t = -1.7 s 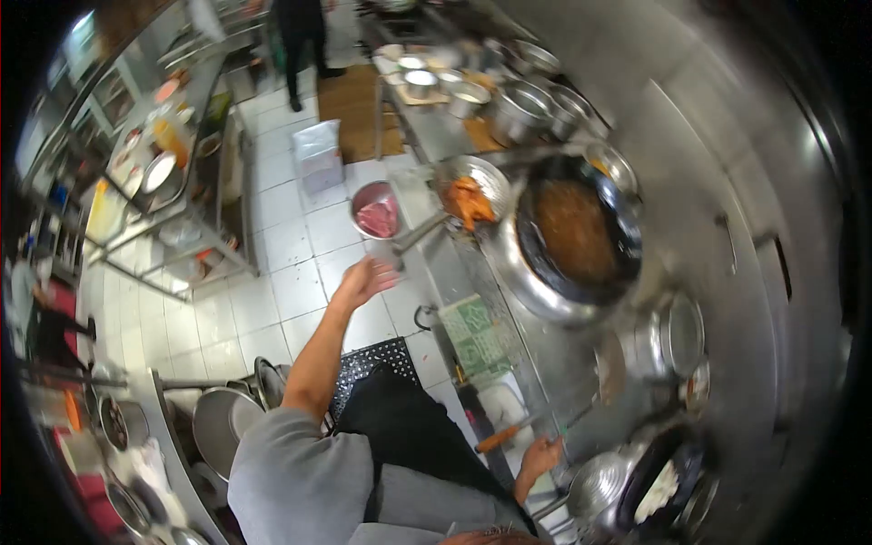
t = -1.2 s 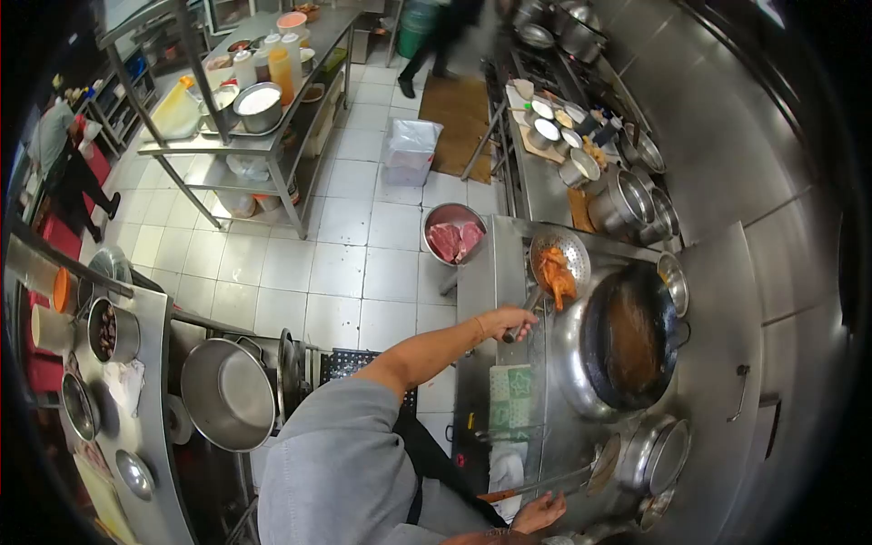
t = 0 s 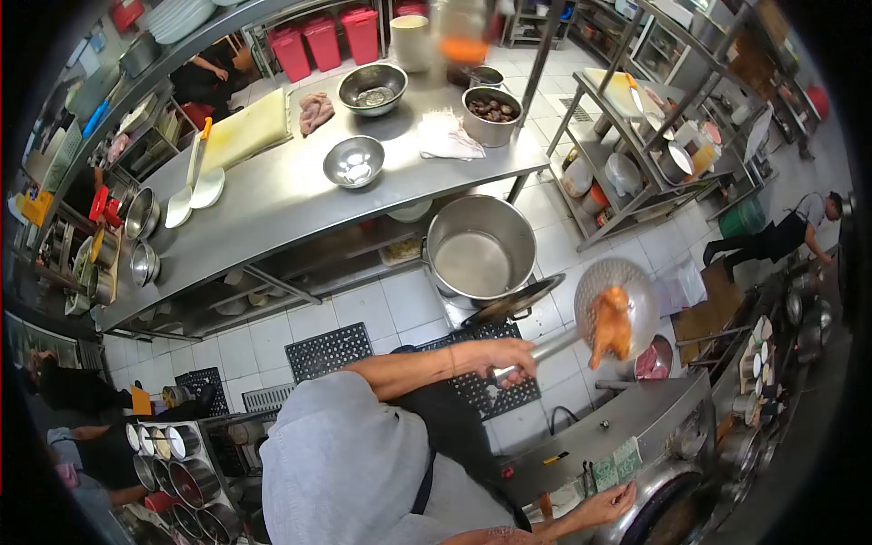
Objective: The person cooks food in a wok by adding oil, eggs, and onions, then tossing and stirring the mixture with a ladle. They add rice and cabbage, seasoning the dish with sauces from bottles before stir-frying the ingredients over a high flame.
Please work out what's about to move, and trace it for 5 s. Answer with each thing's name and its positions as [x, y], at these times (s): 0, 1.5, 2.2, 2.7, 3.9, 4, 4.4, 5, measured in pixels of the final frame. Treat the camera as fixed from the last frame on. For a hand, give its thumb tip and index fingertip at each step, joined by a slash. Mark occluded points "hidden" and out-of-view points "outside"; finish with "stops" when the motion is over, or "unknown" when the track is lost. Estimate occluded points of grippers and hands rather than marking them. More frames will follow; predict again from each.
small perforated steel skimmer: [609, 313] [493, 162] [683, 431] [701, 442] [693, 448] stops
fried chicken piece: [610, 324] [363, 86] stops
left hand: [532, 374]/[534, 364] [466, 238]/[462, 236] [630, 420]/[630, 423] [687, 408]/[681, 418] outside outside outside outside
right hand: [626, 488]/[634, 484] [529, 436]/[537, 430] [573, 535]/[579, 532] [544, 534]/[547, 535] [254, 529]/[248, 534] [256, 528]/[250, 530] outside unknown

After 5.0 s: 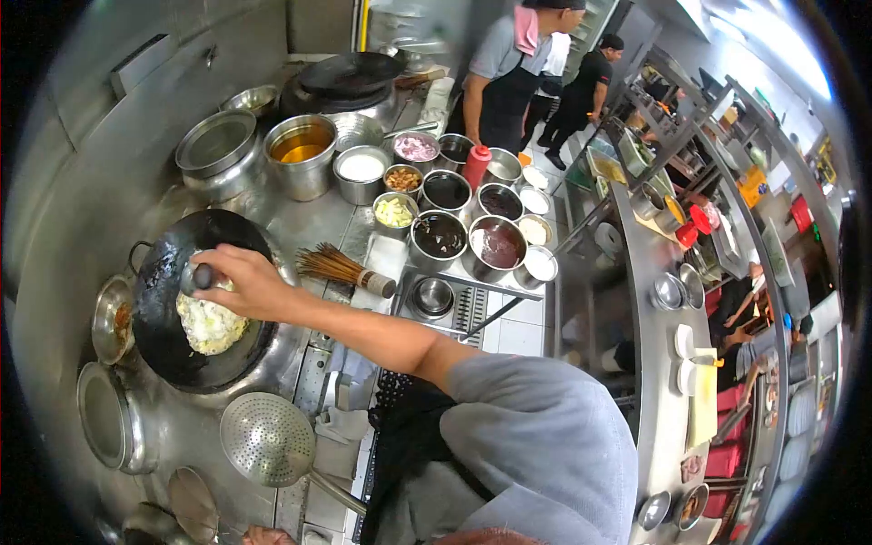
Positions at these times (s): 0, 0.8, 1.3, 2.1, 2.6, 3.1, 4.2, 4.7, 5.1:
long steel ladle with dark wooden handle: [202, 277] [201, 236] [157, 253] [173, 249] [197, 259] [194, 250] [191, 228] [263, 300] [296, 306]
black wok with rice and egg: [204, 300] [204, 300] [204, 300] [199, 308] [200, 305] [220, 308] [198, 298] [200, 300] [220, 330]
left hand: [245, 539]/[255, 543] outside [319, 541]/[326, 543] [263, 330]/[258, 328] [266, 316]/[275, 332] [289, 339]/[294, 350] [256, 324]/[263, 336] [263, 320]/[264, 337] [318, 348]/[319, 370]
right hand: [204, 302]/[198, 262] [177, 204]/[201, 222] [131, 235]/[152, 248] [141, 249]/[162, 265] [167, 248]/[191, 260] [164, 241]/[191, 252] [166, 224]/[179, 240] [400, 355]/[396, 352] [369, 318]/[376, 314]

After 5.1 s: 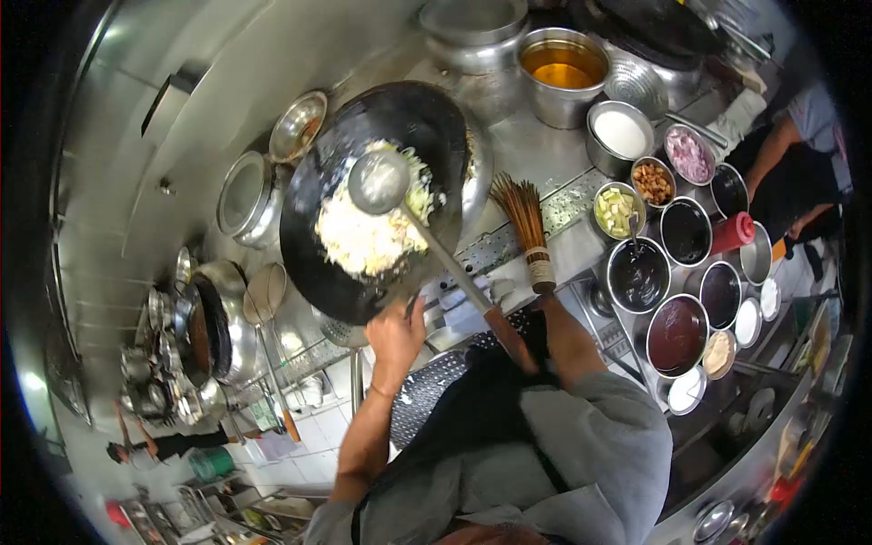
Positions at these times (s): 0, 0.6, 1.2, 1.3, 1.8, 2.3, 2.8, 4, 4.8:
long steel ladle with dark wooden handle: [433, 245] [370, 239] [351, 262] [352, 259] [349, 262] [351, 262] [409, 229] [338, 107] [315, 160]
black wok with rice and egg: [373, 202] [347, 206] [342, 207] [343, 206] [340, 207] [341, 205] [349, 196] [341, 193] [324, 239]
left hand: [419, 297]/[406, 314] [364, 274]/[357, 303] [354, 280]/[348, 304] [355, 279]/[348, 304] [353, 289]/[348, 297] [356, 286]/[353, 299] [405, 279]/[394, 297] [382, 235]/[386, 245] [364, 246]/[368, 260]
right hand: [533, 273]/[542, 273] [535, 269]/[544, 269] [535, 265]/[545, 264] [536, 265]/[546, 263] [537, 262]/[546, 259] [536, 262]/[546, 256] [536, 330]/[534, 317] [304, 64]/[325, 92] [267, 124]/[299, 145]

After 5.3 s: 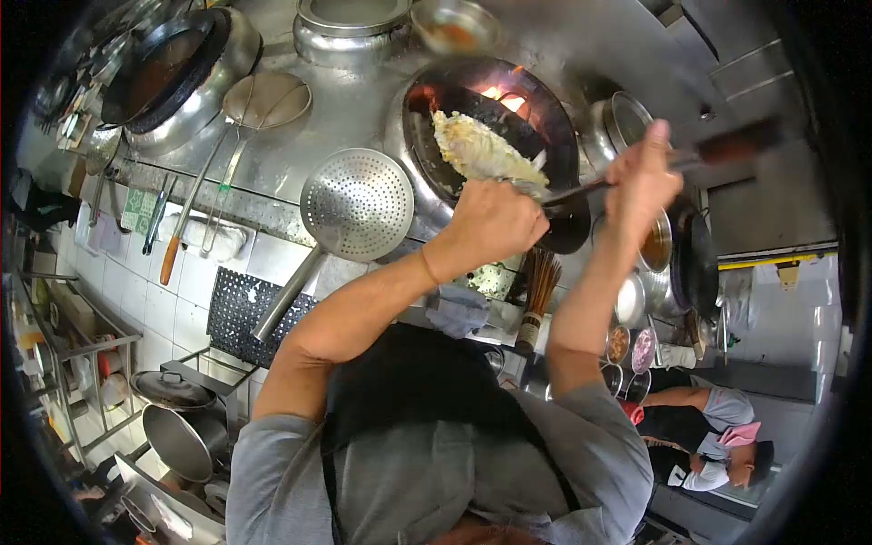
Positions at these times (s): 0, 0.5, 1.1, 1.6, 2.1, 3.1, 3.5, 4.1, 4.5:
long steel ladle with dark wooden handle: [634, 174] [693, 185] [580, 99] [567, 95] [644, 161] [631, 175] [638, 175] [605, 140] [593, 157]
black wok with rice and egg: [500, 166] [504, 136] [502, 137] [507, 136] [506, 135] [494, 174] [491, 181] [492, 173] [495, 167]
left hand: [529, 224]/[507, 233] [507, 217]/[491, 227] [508, 217]/[490, 225] [509, 213]/[491, 222] [507, 212]/[491, 220] [510, 258]/[491, 265] [512, 261]/[493, 267] [486, 281]/[470, 285] [498, 261]/[480, 267]
right hand: [657, 121]/[640, 153] [762, 201]/[730, 220] [583, 67]/[574, 94] [575, 63]/[565, 84] [659, 121]/[637, 133] [654, 122]/[638, 155] [663, 122]/[651, 157] [619, 98]/[610, 132] [605, 118]/[593, 146]

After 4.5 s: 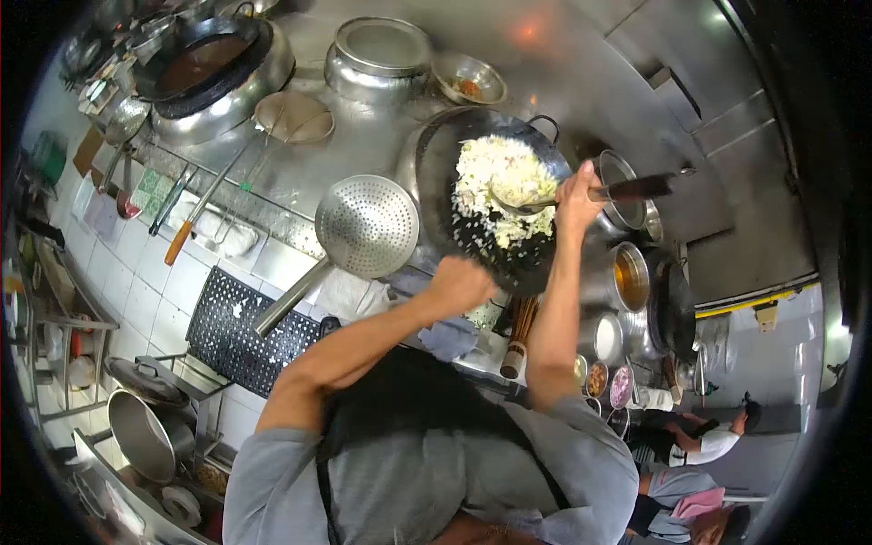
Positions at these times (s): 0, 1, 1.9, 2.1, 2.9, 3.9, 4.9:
long steel ladle with dark wooden handle: [579, 196] [594, 200] [570, 163] [601, 172] [573, 195] [594, 212] [596, 198]
black wok with rice and egg: [496, 202] [511, 181] [519, 180] [515, 178] [515, 182] [512, 182] [505, 199]
left hand: [493, 284]/[476, 289] [499, 241]/[484, 246] [499, 243]/[483, 248] [498, 243]/[482, 249] [500, 243]/[484, 248] [501, 243]/[486, 248] [491, 279]/[474, 280]
right hand: [591, 163]/[580, 187] [609, 175]/[588, 189] [575, 128]/[567, 138] [607, 141]/[591, 161] [573, 170]/[565, 195] [609, 178]/[594, 200] [598, 164]/[589, 185]

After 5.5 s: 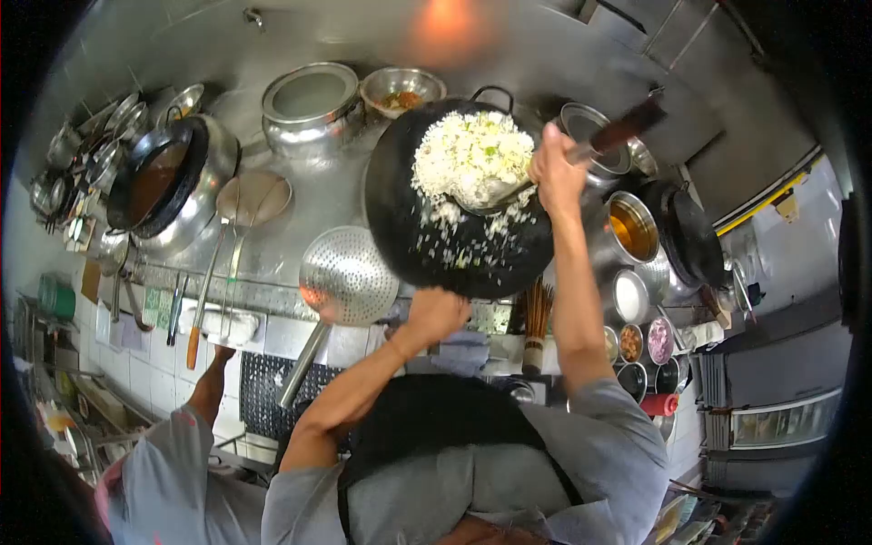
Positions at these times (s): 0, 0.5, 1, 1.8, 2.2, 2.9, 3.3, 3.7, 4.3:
long steel ladle with dark wooden handle: [556, 163] [526, 159] [561, 172] [525, 180] [536, 179] [621, 174] [520, 168] [578, 180] [525, 186]
black wok with rice and egg: [461, 198] [465, 182] [460, 182] [462, 202] [455, 196] [475, 187] [485, 188] [480, 188] [472, 199]
left hand: [467, 299]/[456, 304] [475, 251]/[462, 261] [477, 247]/[463, 259] [470, 293]/[456, 304] [483, 265]/[468, 277] [469, 252]/[454, 258] [467, 247]/[449, 255] [467, 250]/[450, 256] [474, 277]/[462, 290]
right hand: [552, 127]/[552, 158] [534, 125]/[527, 149] [557, 133]/[544, 153] [515, 144]/[517, 169] [527, 144]/[533, 178] [615, 136]/[596, 160] [517, 142]/[506, 156] [587, 147]/[568, 164] [525, 149]/[525, 180]

